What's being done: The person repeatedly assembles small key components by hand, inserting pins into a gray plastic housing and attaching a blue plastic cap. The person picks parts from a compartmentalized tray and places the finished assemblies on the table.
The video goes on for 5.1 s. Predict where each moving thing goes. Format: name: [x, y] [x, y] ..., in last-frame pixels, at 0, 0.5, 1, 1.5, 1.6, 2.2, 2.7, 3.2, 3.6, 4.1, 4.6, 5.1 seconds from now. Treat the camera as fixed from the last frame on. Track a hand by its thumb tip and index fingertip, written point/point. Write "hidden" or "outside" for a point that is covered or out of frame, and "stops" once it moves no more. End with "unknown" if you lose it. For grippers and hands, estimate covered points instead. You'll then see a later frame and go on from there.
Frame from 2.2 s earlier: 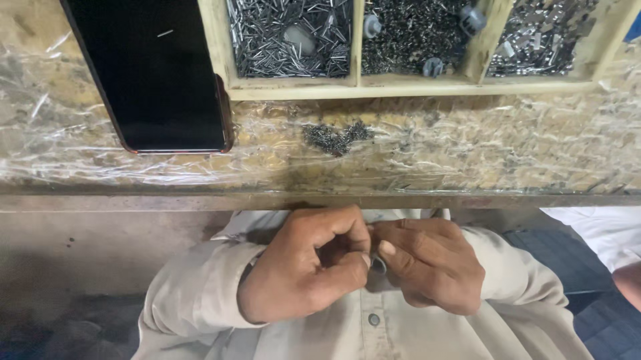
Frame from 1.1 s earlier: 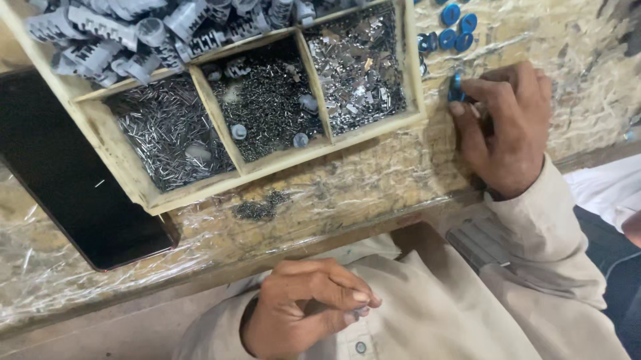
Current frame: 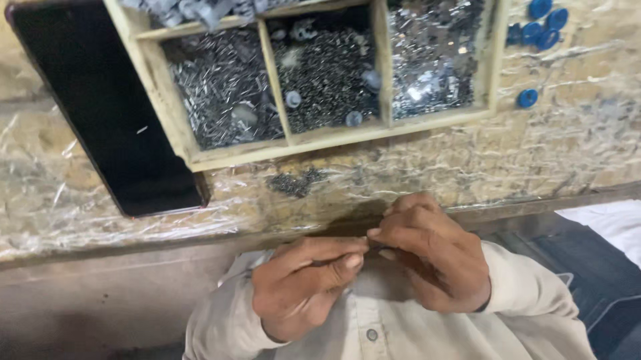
gray plastic lock housing: [344, 266] [321, 245] [331, 271] [338, 292] [337, 299] [328, 294] [327, 290] [349, 290] [362, 243] [392, 223] [422, 203] [460, 164]
blue plastic cap: hidden [367, 250] [333, 273] [343, 285] [341, 292] [331, 286] [330, 282] [351, 283] [367, 240] [402, 220] [439, 200] [471, 168]
bunch of black-headed keys: hidden hidden hidden hidden hidden hidden hidden hidden [469, 184] [415, 200] [473, 182] [491, 163]
left hand: [349, 266]/[353, 259] [328, 252]/[323, 250] [341, 266]/[307, 234] [331, 290]/[339, 273] [334, 290]/[341, 271] [324, 286]/[332, 269] [320, 286]/[328, 266] [339, 285]/[347, 265] [361, 242]/[360, 225] [367, 255]/[379, 237] [370, 246]/[359, 190] [353, 246]/[338, 219]
right hand: [398, 249]/[383, 232] [385, 254]/[376, 234] [359, 282]/[367, 269] outside [595, 54]/outside [581, 97]/[622, 55] [606, 113]/outside [585, 126]/outside [450, 224]/[457, 214] [429, 263]/[427, 247] [448, 211]/[435, 193] [463, 114]/[438, 79]

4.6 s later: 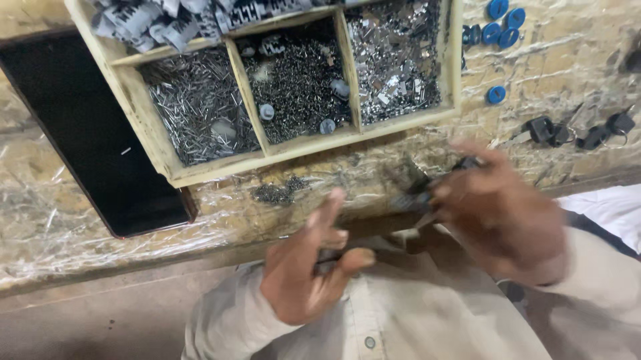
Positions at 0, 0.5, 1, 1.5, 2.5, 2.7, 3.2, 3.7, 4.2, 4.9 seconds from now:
gray plastic lock housing: [407, 203] [440, 163] [480, 116] [526, 61] stops
blue plastic cap: [424, 199] [453, 164] [487, 124] [526, 77] stops
bunch of black-headed keys: [456, 180] [472, 160] [491, 136] [512, 109] stops
left hand: [363, 249]/[348, 195] [346, 251]/[327, 224] [355, 256]/[334, 224] [350, 276]/[343, 256] [328, 297]/[339, 289] [321, 294]/[327, 284] [320, 275]/[310, 267] [321, 275]/[315, 265] [304, 276]/[309, 270] [352, 274]/[347, 269]
right hand: [436, 210]/[419, 193] [443, 114]/[416, 83] [484, 106]/[457, 89] [403, 275]/[415, 241] [355, 313]/[358, 286] [357, 210]/[367, 198] [362, 216]/[368, 208] [360, 211]/[348, 194] [374, 222]/[367, 213] [384, 261]/[378, 258]

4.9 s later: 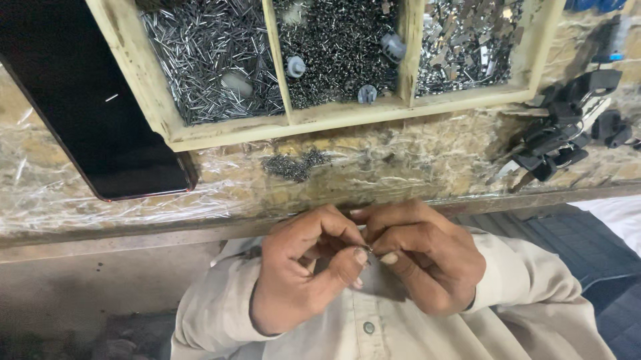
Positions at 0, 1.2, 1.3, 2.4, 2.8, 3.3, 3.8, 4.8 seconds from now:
left hand: [360, 256]/[355, 250] [348, 238]/[346, 227] [348, 233]/[346, 222] [359, 242]/[358, 235] [353, 246]/[352, 240] [358, 252]/[358, 245] [335, 239]/[341, 234] [333, 274]/[336, 267]
right hand: [395, 246]/[390, 242] [340, 112]/[302, 82] [320, 118]/[285, 89] [369, 238]/[396, 239] [376, 244]/[385, 231] [383, 230]/[391, 224] [387, 248]/[425, 216] [402, 244]/[384, 219]

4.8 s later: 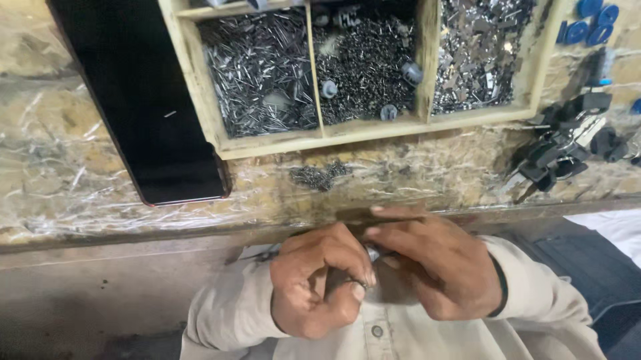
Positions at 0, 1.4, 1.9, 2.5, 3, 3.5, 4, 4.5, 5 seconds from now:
gray plastic lock housing: [606, 64] [606, 64] [606, 64] [606, 64] [606, 64] [606, 64] [606, 64] [606, 64] outside
blue plastic cap: [605, 82] [605, 82] [605, 82] [605, 82] [605, 82] [605, 82] [605, 82] [605, 82] outside
gray plastic lock housing: [373, 252] [376, 291] [383, 281] [396, 308] [377, 263] [344, 249] [361, 270] [378, 266] [396, 263]
blue plastic cap: hidden hidden hidden [556, 16] [491, 104] [428, 188] [368, 269] [383, 265] [399, 261]
bunch of black-headed keys: [583, 114] [583, 114] [583, 114] [583, 114] [583, 114] [583, 114] [583, 114] [583, 114] outside
bunch of black-headed keys: [549, 165] [549, 165] [549, 165] [549, 165] [549, 165] [549, 165] [549, 165] [549, 165] [600, 150]
left hand: [349, 283]/[352, 276] [361, 298]/[351, 294] [363, 291]/[355, 280] [363, 307]/[363, 298] [364, 266]/[367, 257] [343, 256]/[342, 250] [353, 267]/[352, 255] [369, 295]/[367, 276] [386, 265]/[392, 246]
right hand: [413, 258]/[396, 232] [404, 282]/[391, 264] [409, 275]/[402, 260] [567, 79]/[575, 45] [438, 250]/[413, 232] [418, 246]/[403, 221] [375, 270]/[386, 248] [373, 314]/[396, 307] [615, 226]/outside

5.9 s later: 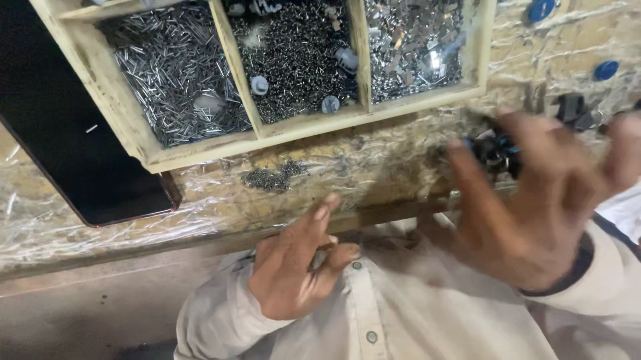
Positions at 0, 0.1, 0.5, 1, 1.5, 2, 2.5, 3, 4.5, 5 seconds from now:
gray plastic lock housing: [452, 144] [463, 130] stops
blue plastic cap: [469, 146] [481, 129] stops
bunch of black-headed keys: [501, 152] [516, 142] stops
left hand: [362, 255]/[326, 199] [359, 262]/[332, 216] [351, 281]/[345, 263] [363, 303]/[362, 275] [330, 271]/[310, 264] [304, 272]/[310, 266] [306, 266]/[308, 255] [346, 275]/[340, 269] [309, 264]/[316, 258] [339, 257]/[338, 253]
right hand: [402, 202]/[437, 159] [385, 206]/[384, 164] [405, 260]/[399, 224] [394, 297]/[381, 280] [360, 200]/[358, 192] [353, 215]/[347, 201] [367, 208]/[360, 189] [389, 258]/[380, 251] [367, 261]/[369, 242] [360, 265]/[381, 253]

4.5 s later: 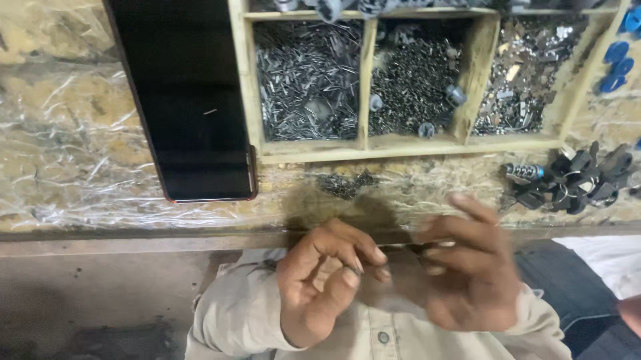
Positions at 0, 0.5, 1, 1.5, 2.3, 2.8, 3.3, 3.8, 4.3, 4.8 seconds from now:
gray plastic lock housing: hidden hidden hidden hidden hidden hidden hidden hidden [413, 289] [393, 275]
left hand: [354, 271]/[358, 266] [378, 268]/[377, 265] [383, 277]/[384, 270] [379, 270]/[381, 266] [382, 276]/[380, 272] [384, 274]/[385, 266] [378, 278]/[381, 270] [362, 252]/[368, 248] [371, 294]/[375, 292] [374, 292]/[383, 286]
right hand: [401, 277]/[411, 260] [389, 279]/[410, 271] [399, 273]/[411, 268] [406, 261]/[408, 258] [393, 263]/[415, 272] [407, 268]/[410, 258] [404, 268]/[407, 257] [567, 41]/outside [428, 297]/[416, 273] [407, 281]/[409, 256]

